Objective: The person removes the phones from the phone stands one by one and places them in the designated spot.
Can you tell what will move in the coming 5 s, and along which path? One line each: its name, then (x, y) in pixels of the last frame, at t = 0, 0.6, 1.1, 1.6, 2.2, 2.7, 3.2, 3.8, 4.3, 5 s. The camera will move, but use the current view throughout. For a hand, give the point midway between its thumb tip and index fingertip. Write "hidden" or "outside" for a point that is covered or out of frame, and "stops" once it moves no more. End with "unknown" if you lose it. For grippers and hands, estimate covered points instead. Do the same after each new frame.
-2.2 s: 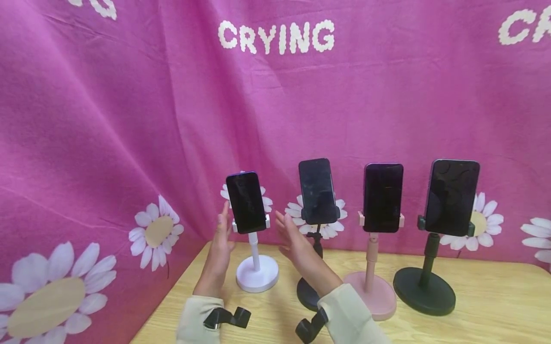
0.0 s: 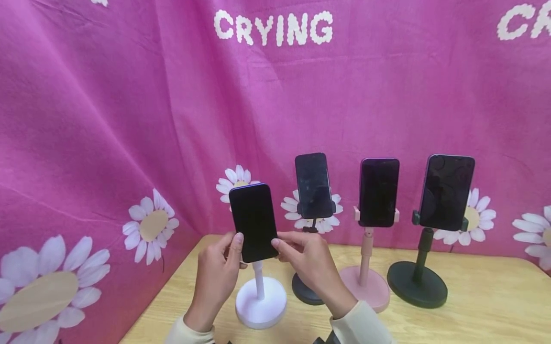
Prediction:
blue-edged smartphone: (254, 223) (280, 241) (304, 253) (333, 254) (337, 251) stops
white phone stand: (259, 281) (280, 302) (305, 319) (332, 321) (332, 317) (332, 315) (329, 319) (325, 319) (327, 319) (323, 319)
left hand: (250, 238) (272, 257) (293, 267) (319, 270) (322, 266) (323, 266) (318, 269) (317, 279) (317, 283) (311, 284)
right hand: (277, 237) (301, 261) (325, 273) (353, 279) (355, 276) (357, 277) (340, 234) stops

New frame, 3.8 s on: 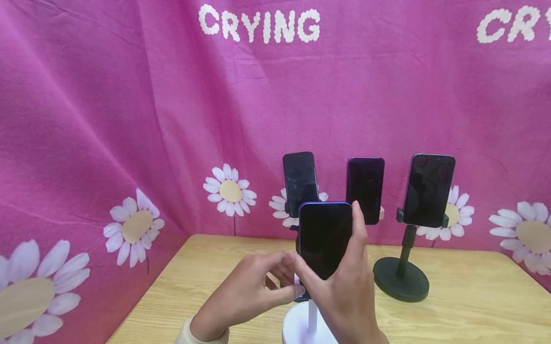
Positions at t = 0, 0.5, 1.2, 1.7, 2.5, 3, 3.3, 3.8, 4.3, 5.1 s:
blue-edged smartphone: (325, 247) (326, 247) (324, 248) (327, 254) (325, 263) (329, 263) (374, 252) (391, 267) (383, 310) (383, 326)
white phone stand: (311, 319) (312, 319) (309, 320) (306, 322) (308, 330) (306, 328) (309, 315) stops
left hand: (304, 278) (304, 282) (297, 283) (296, 286) stops
right hand: (323, 230) (325, 230) (323, 231) (325, 232) (321, 237) (329, 236) (372, 225) (382, 240) (376, 298) (380, 327)

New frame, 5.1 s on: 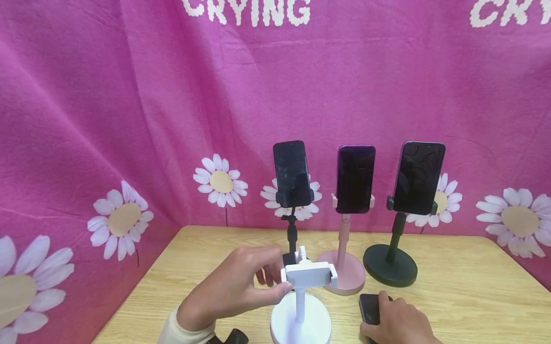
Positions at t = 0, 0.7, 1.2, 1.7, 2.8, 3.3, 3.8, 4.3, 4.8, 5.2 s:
blue-edged smartphone: (373, 312) (372, 315) (369, 314) (372, 314) (368, 314) (367, 314) (368, 314) (378, 325) stops
white phone stand: (300, 304) (298, 307) (291, 306) (269, 300) (228, 256) (231, 248) (232, 248) (233, 242) stops
left hand: (288, 279) (282, 278) (272, 272) (240, 265) (209, 224) (214, 215) (214, 214) (215, 208) (267, 209) (271, 192)
right hand: (370, 312) (370, 313) (368, 313) (368, 314) (368, 313) (368, 313) (368, 313) (354, 287) (316, 232) (314, 204)

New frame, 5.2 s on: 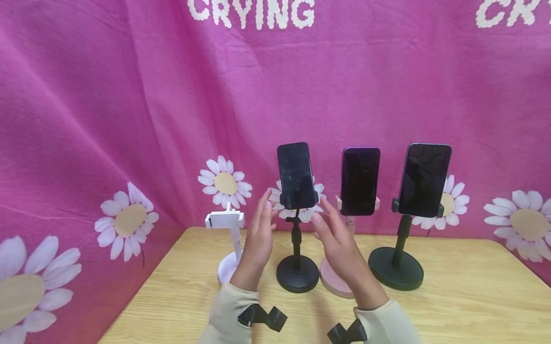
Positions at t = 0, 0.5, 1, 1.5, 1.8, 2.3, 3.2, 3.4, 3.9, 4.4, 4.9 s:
black smartphone: (296, 176) (296, 176) (296, 176) (294, 178) (293, 181) (291, 187) (297, 204) (299, 211) (303, 221) (303, 217) (297, 212)
black phone stand with thin neck: (296, 241) (296, 241) (296, 241) (296, 244) (295, 248) (293, 256) (299, 280) (300, 287) (302, 301) stops
left hand: (275, 194) (279, 195) (282, 196) (283, 199) (283, 199) (288, 205) (301, 232) (303, 241) (310, 250) (310, 252) (307, 255)
right hand: (318, 206) (322, 197) (322, 199) (322, 200) (322, 201) (320, 204) (317, 228) (320, 239) (325, 243) (308, 205) (294, 196)

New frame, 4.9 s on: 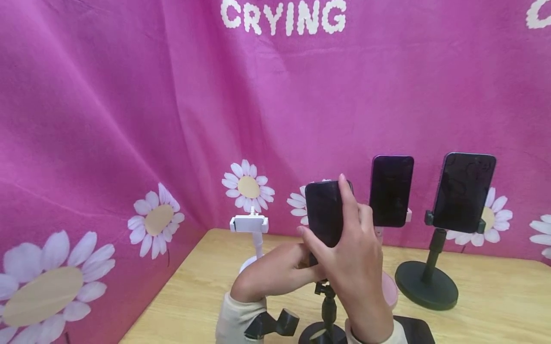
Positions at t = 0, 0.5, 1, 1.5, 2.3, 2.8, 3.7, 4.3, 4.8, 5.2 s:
black smartphone: (325, 220) (328, 220) (329, 222) (332, 226) (332, 239) (332, 241) (387, 262) (388, 298) (377, 333) outside
left hand: (335, 265) (318, 267) (312, 267) (307, 266) (314, 263) stops
right hand: (323, 203) (325, 203) (326, 205) (328, 206) (327, 213) (326, 215) (378, 231) (372, 265) (364, 295) (368, 316)

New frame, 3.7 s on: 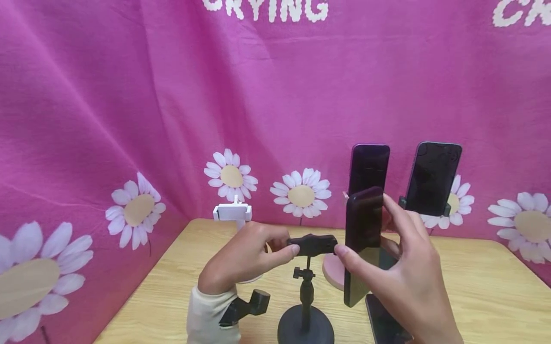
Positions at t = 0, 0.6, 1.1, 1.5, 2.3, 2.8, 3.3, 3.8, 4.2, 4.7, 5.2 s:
black smartphone: (362, 245) (363, 278) (354, 309) (353, 331) (350, 334) (348, 333) (350, 334) (350, 334) (357, 335) (360, 335) (365, 326)
black phone stand with thin neck: (307, 293) (307, 293) (307, 292) (307, 292) (307, 292) (294, 290) (258, 282) (218, 272) (207, 265) stops
left hand: (294, 250) (295, 250) (296, 249) (295, 250) (296, 249) (283, 248) (247, 238) (206, 227) (193, 219) (191, 216) (199, 193)
right hand: (355, 217) (350, 249) (342, 277) (346, 296) (347, 301) (347, 305) (347, 307) (345, 313) (350, 310) (353, 309) (349, 283)

